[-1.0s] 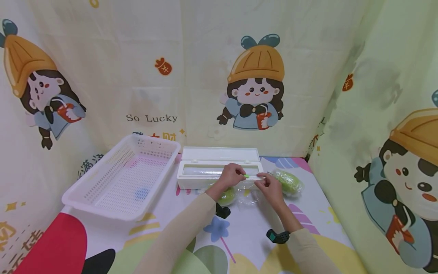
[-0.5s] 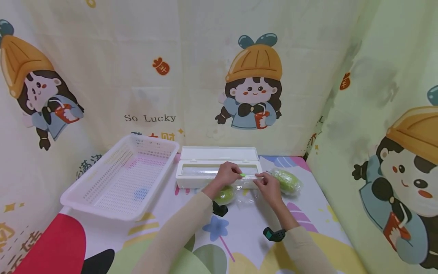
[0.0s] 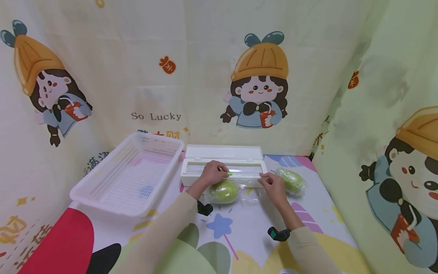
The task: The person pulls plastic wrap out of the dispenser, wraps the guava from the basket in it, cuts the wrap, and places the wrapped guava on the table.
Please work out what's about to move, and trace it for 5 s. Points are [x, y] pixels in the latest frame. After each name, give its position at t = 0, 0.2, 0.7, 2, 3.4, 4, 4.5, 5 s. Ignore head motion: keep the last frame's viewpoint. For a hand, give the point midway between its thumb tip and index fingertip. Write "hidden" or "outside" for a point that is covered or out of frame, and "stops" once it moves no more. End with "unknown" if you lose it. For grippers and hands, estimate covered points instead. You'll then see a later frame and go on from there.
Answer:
green slide cutter: [229, 174] [227, 173] [212, 173] [189, 172] hidden [186, 172] stops
clear plastic wrap sheet: [242, 191] [242, 191] [242, 191] [242, 191] [233, 180] [227, 186] [226, 195] [227, 197]
left hand: [229, 176] [226, 175] [209, 174] [187, 173] [202, 179] [217, 193] [219, 200] [219, 201]
right hand: [259, 179] [260, 178] [259, 179] [261, 178] [261, 175] [235, 189] [233, 198] [234, 198]

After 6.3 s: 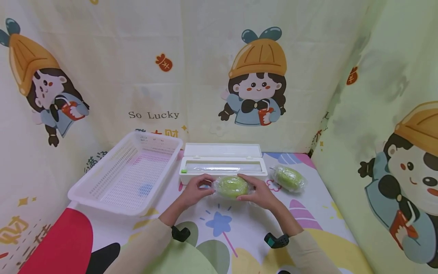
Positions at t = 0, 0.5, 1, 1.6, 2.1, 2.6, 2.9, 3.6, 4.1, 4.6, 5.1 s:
green guava: [232, 186] [234, 185] [233, 186] [228, 187] [220, 182] [217, 179] [218, 179] [224, 182] stops
clear plastic wrap sheet: [229, 186] [231, 184] [230, 185] [228, 186] [224, 182] [224, 179] [223, 179] [224, 182] [222, 180] [223, 184] [224, 183]
left hand: [215, 188] [214, 185] [215, 188] [221, 186] [213, 182] [210, 178] [210, 178] [215, 181] [216, 180] [217, 183] [223, 184]
right hand: [237, 188] [239, 186] [238, 186] [232, 188] [244, 181] [249, 185] [245, 186] [234, 182] [231, 178] [232, 179] [229, 183]

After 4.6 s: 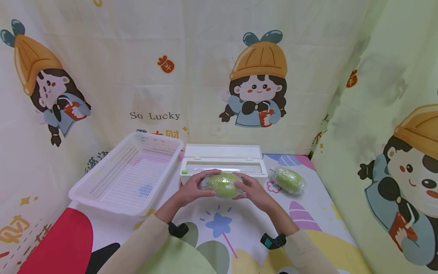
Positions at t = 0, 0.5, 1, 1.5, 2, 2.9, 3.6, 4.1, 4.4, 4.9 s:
green guava: [223, 185] [222, 184] [223, 187] [224, 188] [226, 185] [226, 181] [231, 184] [232, 186] [233, 189] [236, 190]
clear plastic wrap sheet: [223, 184] [224, 183] [226, 186] [226, 187] [226, 184] [226, 181] [230, 184] [231, 186] [233, 189] [234, 189]
left hand: [217, 183] [224, 185] [223, 189] [224, 190] [221, 184] [214, 176] [217, 179] [218, 182] [218, 185] [221, 186]
right hand: [232, 179] [229, 184] [231, 184] [232, 181] [234, 181] [241, 182] [244, 183] [248, 183] [248, 187] [244, 188]

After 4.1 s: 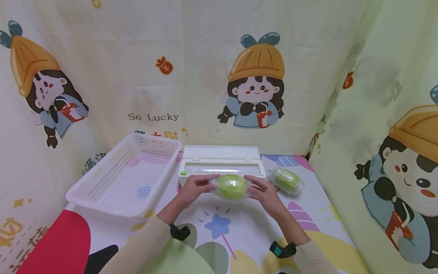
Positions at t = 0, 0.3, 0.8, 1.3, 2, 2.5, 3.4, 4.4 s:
green guava: [231, 186] [232, 190] [234, 191] [238, 191] [247, 191] [259, 192] [270, 196] [273, 196]
clear plastic wrap sheet: [230, 186] [231, 190] [233, 190] [236, 191] [244, 190] [256, 191] [268, 195] [271, 195]
left hand: [216, 183] [216, 185] [220, 187] [223, 187] [219, 186] [211, 186] [206, 190] [202, 189]
right hand: [246, 184] [246, 187] [242, 189] [243, 191] [253, 191] [265, 192] [278, 196] [281, 192]

